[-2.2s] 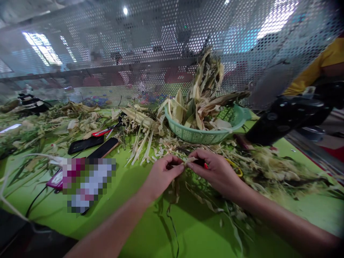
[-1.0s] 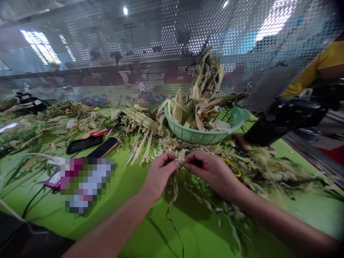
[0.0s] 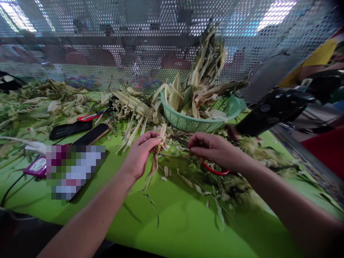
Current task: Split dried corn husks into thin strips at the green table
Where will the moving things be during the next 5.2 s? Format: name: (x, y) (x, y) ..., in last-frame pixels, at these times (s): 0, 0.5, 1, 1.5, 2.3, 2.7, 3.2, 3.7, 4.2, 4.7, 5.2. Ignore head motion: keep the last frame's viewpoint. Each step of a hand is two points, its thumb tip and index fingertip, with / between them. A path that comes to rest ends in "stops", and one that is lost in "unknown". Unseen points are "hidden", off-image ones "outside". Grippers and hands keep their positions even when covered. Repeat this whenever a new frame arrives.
small bundle of dried corn husk strips: (159, 149) (159, 148) (159, 148) (159, 148) (170, 156) (172, 159) (152, 142) (152, 142) (164, 153) (164, 153) (170, 157)
left hand: (161, 139)/(161, 138) (162, 140)/(161, 139) (162, 139)/(161, 137) (162, 139)/(162, 137) (174, 149)/(175, 147) (177, 152)/(176, 151) (153, 131)/(153, 130) (153, 131)/(153, 131) (169, 143)/(168, 144) (169, 143)/(168, 143) (176, 149)/(175, 148)
right hand: (191, 148)/(190, 149) (193, 156)/(187, 156) (192, 154)/(189, 156) (191, 147)/(191, 148) (188, 147)/(184, 139) (181, 152)/(182, 143) (190, 156)/(189, 155) (190, 145)/(185, 136) (177, 154)/(179, 155) (179, 152)/(181, 152) (183, 148)/(183, 150)

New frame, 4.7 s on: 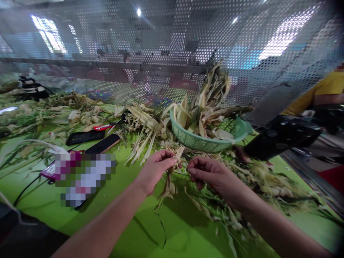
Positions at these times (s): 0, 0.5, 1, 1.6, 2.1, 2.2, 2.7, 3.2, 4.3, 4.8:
small bundle of dried corn husk strips: (173, 169) (179, 174) (178, 177) (175, 184) (175, 185) (175, 185) (182, 182) (173, 183) (173, 182) (177, 190)
left hand: (178, 159)/(177, 160) (186, 166)/(184, 165) (189, 169)/(186, 169) (184, 173)/(182, 173) (185, 174)/(183, 175) (185, 172)/(182, 174) (193, 188)/(192, 187) (183, 168)/(179, 168) (180, 166)/(176, 168) (181, 181)/(182, 181)
right hand: (188, 169)/(190, 170) (192, 166)/(191, 168) (188, 166)/(189, 169) (196, 174)/(195, 178) (199, 170)/(200, 174) (200, 169)/(201, 173) (194, 170)/(195, 174) (191, 172)/(186, 175) (189, 175)/(183, 175) (191, 172)/(189, 176)

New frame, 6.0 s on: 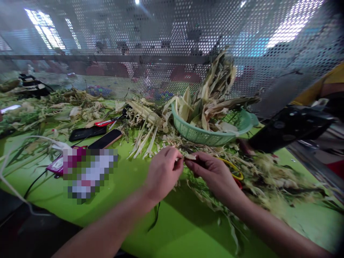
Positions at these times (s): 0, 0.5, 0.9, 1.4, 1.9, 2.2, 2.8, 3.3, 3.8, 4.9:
small bundle of dried corn husk strips: (185, 161) (191, 159) (189, 162) (186, 164) (179, 168) stops
left hand: (180, 159)/(181, 161) (191, 161)/(191, 152) (188, 158)/(188, 151) (187, 159)/(188, 157) (178, 158)/(182, 157) (181, 162)/(183, 162) (182, 164)/(183, 165) (179, 161)/(181, 160) (176, 165)/(180, 163) (180, 165)/(181, 163)
right hand: (186, 162)/(189, 167) (195, 153)/(193, 157) (195, 156)/(193, 157) (190, 156)/(192, 161) (186, 161)/(186, 162) (187, 159)/(186, 162) (189, 156)/(190, 161) (186, 161)/(187, 163) (186, 161)/(190, 166) (189, 163)/(186, 160)

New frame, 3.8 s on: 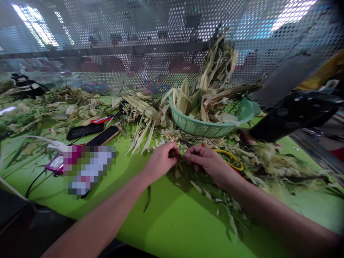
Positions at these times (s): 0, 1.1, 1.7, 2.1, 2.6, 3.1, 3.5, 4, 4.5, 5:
right hand: (184, 154)/(188, 159) (187, 156)/(184, 153) (186, 157)/(186, 158) (186, 157)/(184, 155) (186, 155)/(185, 157) (184, 159)/(181, 158) (186, 161)/(180, 158) (187, 166)/(179, 160) (186, 167)/(179, 165) (185, 160)/(184, 159)

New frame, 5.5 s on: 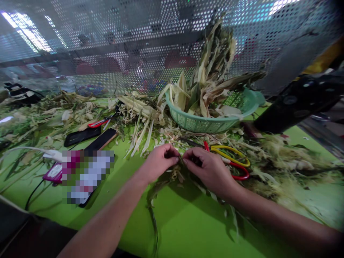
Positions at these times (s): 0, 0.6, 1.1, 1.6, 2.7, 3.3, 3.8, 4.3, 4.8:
small bundle of dried corn husk strips: (176, 170) (176, 170) (178, 171) (181, 172) (183, 173) (182, 171) (179, 172) (180, 172) (182, 168)
right hand: (186, 160)/(185, 161) (186, 166)/(182, 167) (188, 163)/(185, 165) (190, 162)/(183, 161) (189, 162)/(183, 161) (194, 162)/(189, 162) (189, 159)/(186, 158) (188, 162)/(181, 160) (188, 159)/(188, 163)

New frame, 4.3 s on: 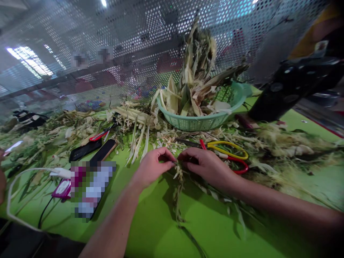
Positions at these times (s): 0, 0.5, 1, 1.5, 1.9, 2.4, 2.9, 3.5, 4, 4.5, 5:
left hand: (175, 163)/(175, 161) (177, 160)/(173, 158) (176, 157)/(171, 156) (180, 161)/(175, 158) (178, 160)/(174, 156) (177, 158)/(172, 155) (177, 159)/(174, 156) (183, 166)/(178, 163) (179, 162)/(177, 160) (179, 158)/(176, 157) (179, 160)/(176, 157)
right hand: (185, 163)/(179, 162) (184, 160)/(185, 164) (184, 159)/(186, 162) (180, 157)/(185, 159) (178, 161)/(182, 159) (185, 157)/(182, 155) (185, 159)/(182, 161) (182, 159)/(182, 161) (182, 156)/(182, 159) (181, 158)/(179, 157) (183, 158)/(183, 161)

